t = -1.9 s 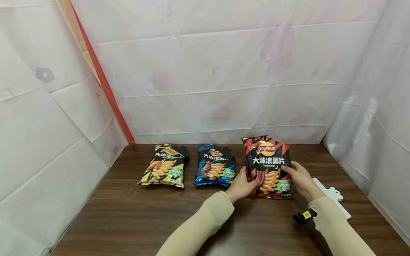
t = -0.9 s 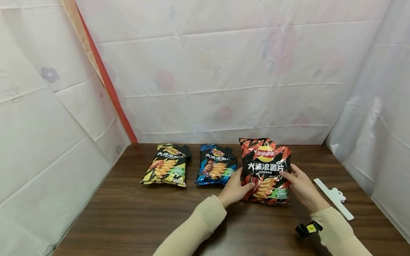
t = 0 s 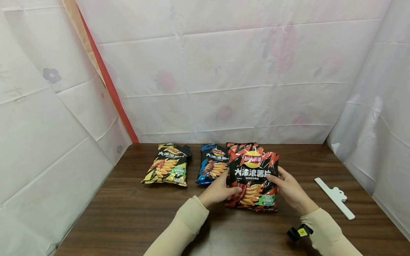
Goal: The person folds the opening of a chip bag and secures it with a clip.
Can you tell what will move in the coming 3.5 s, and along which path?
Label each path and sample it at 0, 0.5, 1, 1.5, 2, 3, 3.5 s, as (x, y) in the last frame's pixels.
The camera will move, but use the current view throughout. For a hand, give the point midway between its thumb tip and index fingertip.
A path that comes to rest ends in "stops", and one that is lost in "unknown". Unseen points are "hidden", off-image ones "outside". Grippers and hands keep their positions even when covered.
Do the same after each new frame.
red and black chip bag: (252, 178) (244, 181) (237, 184) (233, 186) stops
left hand: (230, 177) (221, 179) (214, 182) (211, 184) (210, 187) (200, 163) (210, 147)
right hand: (263, 169) (254, 170) (249, 173) (247, 170) (243, 164) stops

